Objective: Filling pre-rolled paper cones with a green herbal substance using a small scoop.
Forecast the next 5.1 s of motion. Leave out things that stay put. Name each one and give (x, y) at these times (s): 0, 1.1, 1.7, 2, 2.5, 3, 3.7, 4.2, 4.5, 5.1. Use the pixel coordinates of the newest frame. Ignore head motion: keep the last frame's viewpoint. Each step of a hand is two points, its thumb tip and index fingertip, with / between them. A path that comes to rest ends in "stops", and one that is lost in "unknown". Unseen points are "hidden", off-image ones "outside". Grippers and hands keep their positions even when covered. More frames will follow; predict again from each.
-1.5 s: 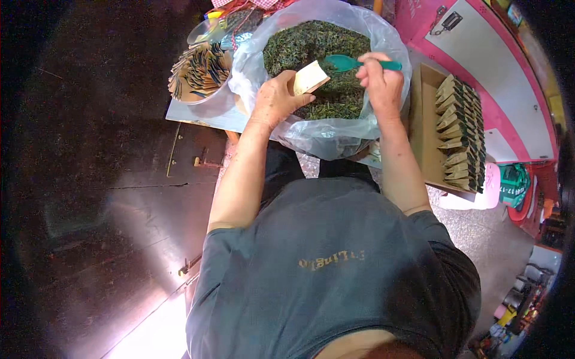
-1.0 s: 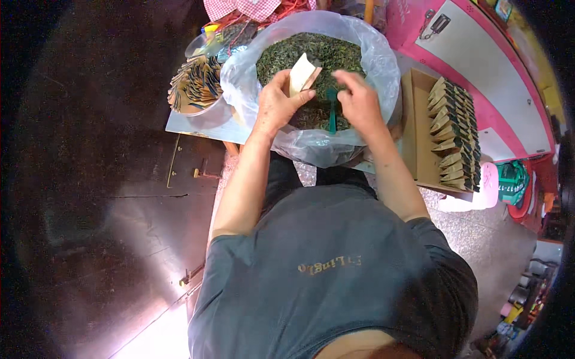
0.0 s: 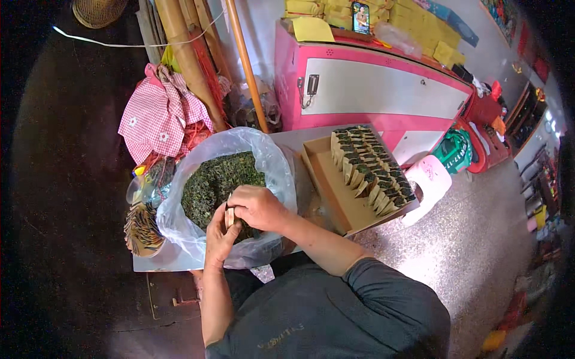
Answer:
small kraft paper pouch: (230, 216) (342, 201) (366, 191) (364, 191) (363, 190) (365, 190) (365, 190) (355, 192) hidden hidden
left hand: (239, 225)/(231, 205) (320, 224)/(319, 199) (346, 207)/(350, 194) (348, 205)/(353, 191) (352, 191)/(357, 184) (354, 195)/(361, 181) (344, 197)/(358, 174) (317, 214)/(321, 187) (254, 232)/(251, 216) (158, 259)/(155, 258)
right hand: (235, 210)/(234, 206) (353, 204)/(355, 203) (373, 192)/(374, 190) (372, 190)/(373, 189) (372, 188)/(374, 188) (369, 193)/(370, 192) (371, 199)/(373, 180) (355, 202)/(355, 178) (301, 225)/(289, 209) (290, 230)/(280, 220)

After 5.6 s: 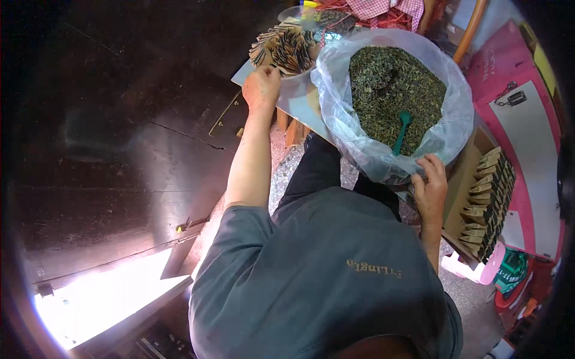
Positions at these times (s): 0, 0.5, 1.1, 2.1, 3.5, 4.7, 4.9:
small kraft paper pouch: (272, 69) (270, 68) (319, 60) (403, 113) (415, 126) (393, 137) (393, 134)
left hand: (276, 69)/(271, 71) (257, 71)/(256, 73) (283, 71)/(285, 72) (390, 131)/(391, 126) (399, 134)/(413, 114) (383, 152)/(397, 125) (384, 150)/(396, 123)
right hand: (419, 176)/(422, 161) (419, 176)/(422, 161) (416, 176)/(419, 163) (397, 161)/(404, 136) (399, 160)/(401, 128) (388, 165)/(393, 146) (389, 166)/(391, 140)

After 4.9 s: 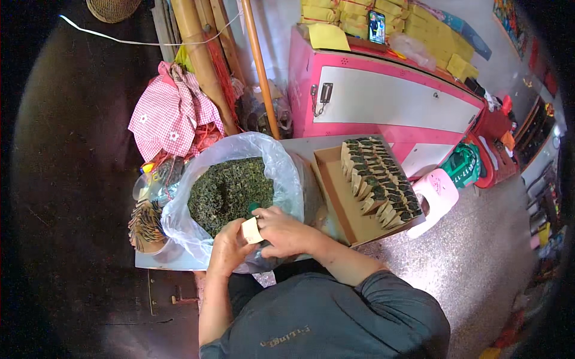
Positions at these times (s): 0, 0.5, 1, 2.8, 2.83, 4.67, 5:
green plastic scoop: (253, 208) (253, 208) (259, 222) (249, 196) (251, 195) (261, 204) (268, 188)
small kraft paper pouch: (251, 232) (234, 223) (219, 225) (218, 219) (218, 219) (222, 217) (224, 218)
left hand: (255, 246)/(245, 223) (241, 239)/(226, 219) (230, 240)/(215, 222) (229, 234)/(212, 222) (229, 234)/(212, 222) (231, 232)/(214, 225) (232, 234)/(215, 225)
right hand: (267, 253)/(253, 236) (271, 229)/(256, 215) (268, 228)/(258, 224) (254, 189)/(250, 191) (255, 188)/(251, 190) (261, 201)/(257, 203) (272, 183)/(265, 184)

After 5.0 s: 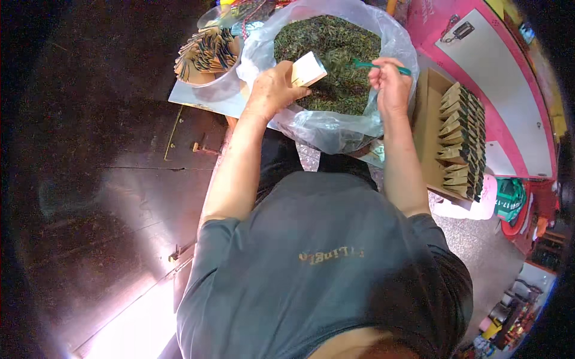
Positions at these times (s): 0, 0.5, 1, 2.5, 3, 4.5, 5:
green plastic scoop: (375, 66) (351, 59) (335, 60) (343, 63) (334, 64) (340, 63) (362, 71)
right hand: (382, 65)/(374, 61) (354, 57)/(347, 58) (337, 66)/(338, 65) (343, 61)/(337, 65) (331, 69)/(330, 68) (344, 62)/(338, 63) (360, 78)/(358, 75)

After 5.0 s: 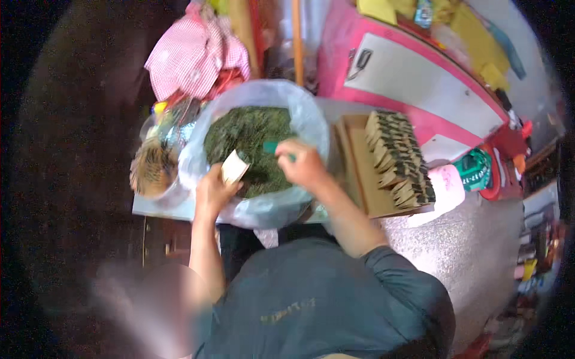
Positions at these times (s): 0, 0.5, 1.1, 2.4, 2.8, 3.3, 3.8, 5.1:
green plastic scoop: (280, 150) (274, 174) hidden (275, 174) stops
small kraft paper pouch: (234, 169) (234, 156) (245, 166) (274, 151) (277, 153) (276, 157) (272, 165) (392, 185)
left hand: (240, 183)/(224, 174) (246, 171)/(236, 160) (256, 178)/(245, 162) (266, 178)/(254, 158) (268, 180)/(254, 158) (280, 187)/(263, 158) (278, 187)/(264, 156) (375, 186)/(390, 168)
right hand: (282, 156)/(279, 154) (277, 175)/(268, 169) (261, 173)/(254, 158) (291, 147)/(290, 146) (294, 145)/(291, 144) (291, 146)/(289, 145) (286, 163)/(284, 153) (396, 188)/(398, 188)

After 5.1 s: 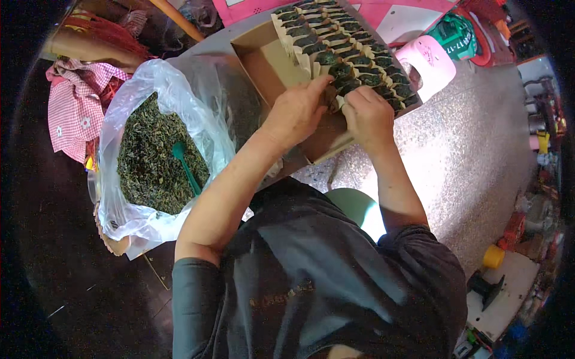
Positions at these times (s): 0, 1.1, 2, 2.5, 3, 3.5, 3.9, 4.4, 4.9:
small kraft paper pouch: hidden hidden hidden hidden hidden (119, 237) (118, 238) (111, 224) (140, 178)
left hand: (317, 111)/(328, 79) (318, 108)/(323, 78) (315, 111)/(313, 97) (152, 222)/(143, 219) (126, 248)/(122, 246) (126, 242)/(123, 242) (127, 244)/(127, 246) (107, 251)/(108, 251) (128, 197)/(132, 196)
right hand: (348, 103)/(351, 103) (347, 101)/(347, 92) (345, 103)/(346, 87) (262, 129)/(256, 123) (245, 150)/(241, 146) (244, 152)/(240, 149) (243, 157)/(239, 152) (205, 189)/(204, 187) (188, 162)/(177, 145)

